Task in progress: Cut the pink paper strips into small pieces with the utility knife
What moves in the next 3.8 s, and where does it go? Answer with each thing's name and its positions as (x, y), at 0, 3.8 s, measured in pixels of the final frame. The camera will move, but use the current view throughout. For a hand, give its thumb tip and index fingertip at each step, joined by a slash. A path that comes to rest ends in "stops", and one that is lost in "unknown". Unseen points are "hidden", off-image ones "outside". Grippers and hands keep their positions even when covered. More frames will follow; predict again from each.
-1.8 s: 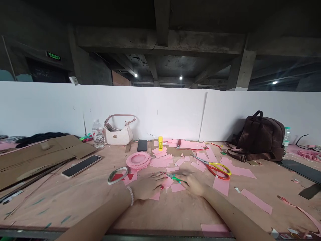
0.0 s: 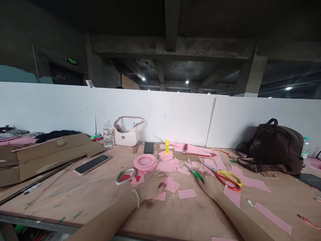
stack of pink paper pieces: (171, 185) (171, 158)
left hand: (163, 184)/(169, 178) (165, 158)/(165, 158)
right hand: (199, 176)/(195, 171) (181, 156)/(181, 157)

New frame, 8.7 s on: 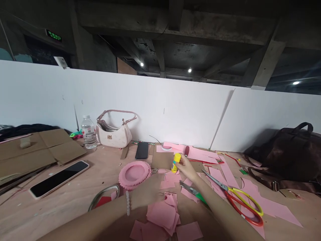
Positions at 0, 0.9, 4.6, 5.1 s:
yellow glue stick: (176, 163) (170, 152) (132, 145) (132, 145)
long pink paper sheet: (196, 154) (196, 154) (179, 155) (177, 153)
left hand: (167, 197)/(172, 179) (168, 155)/(168, 151) (162, 161)/(162, 157) (163, 158)/(163, 152)
right hand: (173, 159)/(172, 157) (183, 149)/(184, 147) unknown

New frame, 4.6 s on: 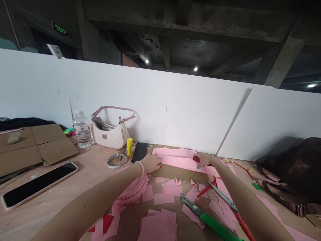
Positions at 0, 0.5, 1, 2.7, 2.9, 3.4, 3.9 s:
small red tool: hidden (189, 157) (199, 152) (191, 150) (199, 142) (191, 157) (192, 153)
long pink paper sheet: (182, 162) (179, 159) (185, 162) (176, 157) (181, 154) (179, 161) (179, 159)
left hand: (161, 167)/(162, 162) (162, 163)/(163, 156) (173, 171)/(176, 166) (163, 150)/(163, 148) (166, 147)/(166, 146) (166, 152)/(164, 149) (167, 151)/(166, 150)

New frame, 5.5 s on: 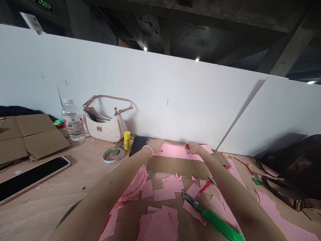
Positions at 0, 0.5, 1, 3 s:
yellow glue stick: (127, 140) (127, 140) (127, 138) (164, 139)
thin white tape roll: (113, 155) (113, 155) (113, 155) (158, 154)
small red tool: (188, 147) (181, 143) hidden (188, 149)
left hand: (165, 147)/(165, 143) (169, 160)/(170, 153) (131, 138)/(127, 127) (155, 163)/(159, 160)
right hand: (186, 150)/(186, 148) (179, 146)/(178, 143) (180, 149)/(179, 144) (189, 223)/(173, 213)

